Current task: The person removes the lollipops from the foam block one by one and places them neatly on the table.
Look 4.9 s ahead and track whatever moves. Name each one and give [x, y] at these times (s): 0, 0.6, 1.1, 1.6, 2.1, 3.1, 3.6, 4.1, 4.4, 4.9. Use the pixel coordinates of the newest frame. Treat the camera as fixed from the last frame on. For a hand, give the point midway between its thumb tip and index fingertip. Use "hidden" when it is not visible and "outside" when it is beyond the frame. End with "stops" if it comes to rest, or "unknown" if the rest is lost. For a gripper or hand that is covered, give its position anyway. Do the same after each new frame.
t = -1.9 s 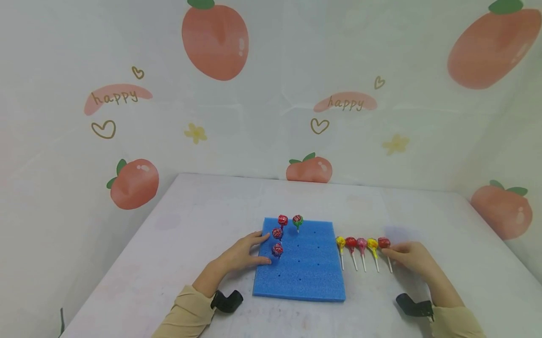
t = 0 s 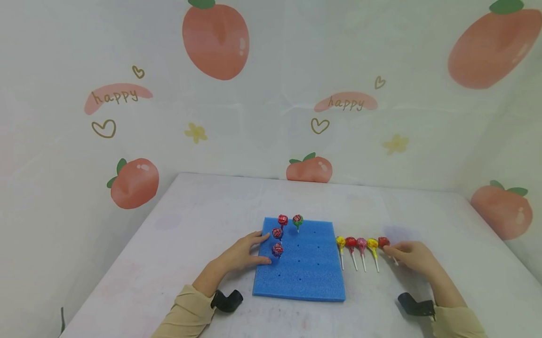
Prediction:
right hand: [387, 254] [388, 243] [368, 235] [332, 234] [306, 231] [295, 230] stops

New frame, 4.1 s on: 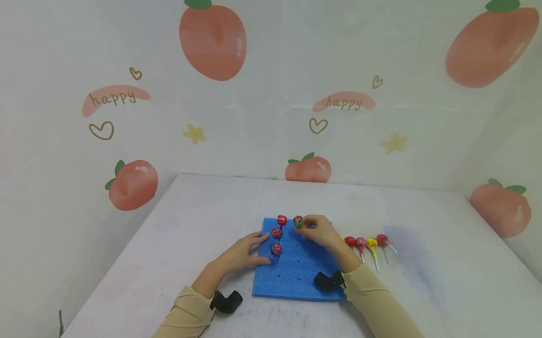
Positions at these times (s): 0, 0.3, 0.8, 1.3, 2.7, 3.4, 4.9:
green lollipop: [298, 222] [299, 222] [300, 218] [306, 218] [329, 220] [343, 219] [378, 217]
right hand: [295, 230] [295, 230] [296, 227] [302, 230] [327, 231] [342, 230] [376, 228]

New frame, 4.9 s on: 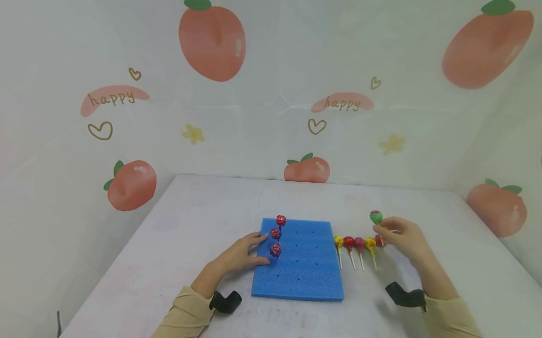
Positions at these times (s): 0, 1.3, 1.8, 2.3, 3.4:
green lollipop: [376, 217] [395, 225] [397, 231] [395, 238] [392, 242]
right hand: [375, 228] [395, 234] [398, 241] [396, 249] [396, 254]

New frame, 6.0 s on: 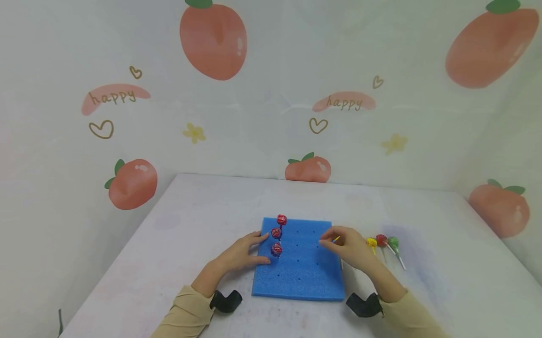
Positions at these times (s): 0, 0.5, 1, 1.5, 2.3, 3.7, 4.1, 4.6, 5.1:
purple lollipop: [276, 249] [276, 249] [276, 249] [276, 251] [280, 243] [303, 235] [307, 234] [315, 232] [323, 231]
right hand: [319, 244] [290, 253] [276, 257] [273, 260] [275, 251] [299, 245] [304, 244] [312, 242] [321, 242]

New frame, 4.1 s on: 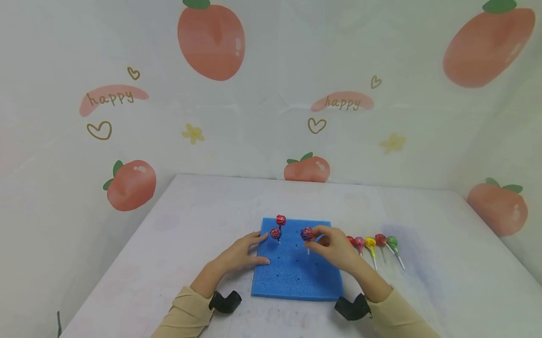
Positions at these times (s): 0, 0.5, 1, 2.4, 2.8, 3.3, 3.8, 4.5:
purple lollipop: [307, 234] [314, 232] [322, 230] [347, 226] [358, 225] [368, 225] [377, 226] [385, 229]
right hand: [303, 244] [311, 242] [321, 242] [346, 239] [357, 238] [368, 238] [376, 238] [385, 240]

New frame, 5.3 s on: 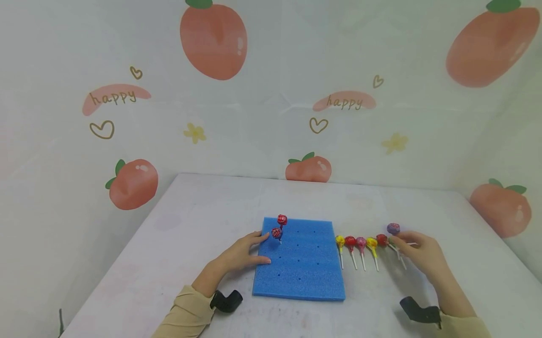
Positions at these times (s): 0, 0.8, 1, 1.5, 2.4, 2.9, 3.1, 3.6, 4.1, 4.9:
purple lollipop: [393, 229] [401, 232] [403, 234] [406, 240] [404, 243] stops
right hand: [393, 239] [403, 242] [405, 244] [409, 249] [407, 252] [408, 253] [409, 252] [411, 250] [393, 235] [316, 241]

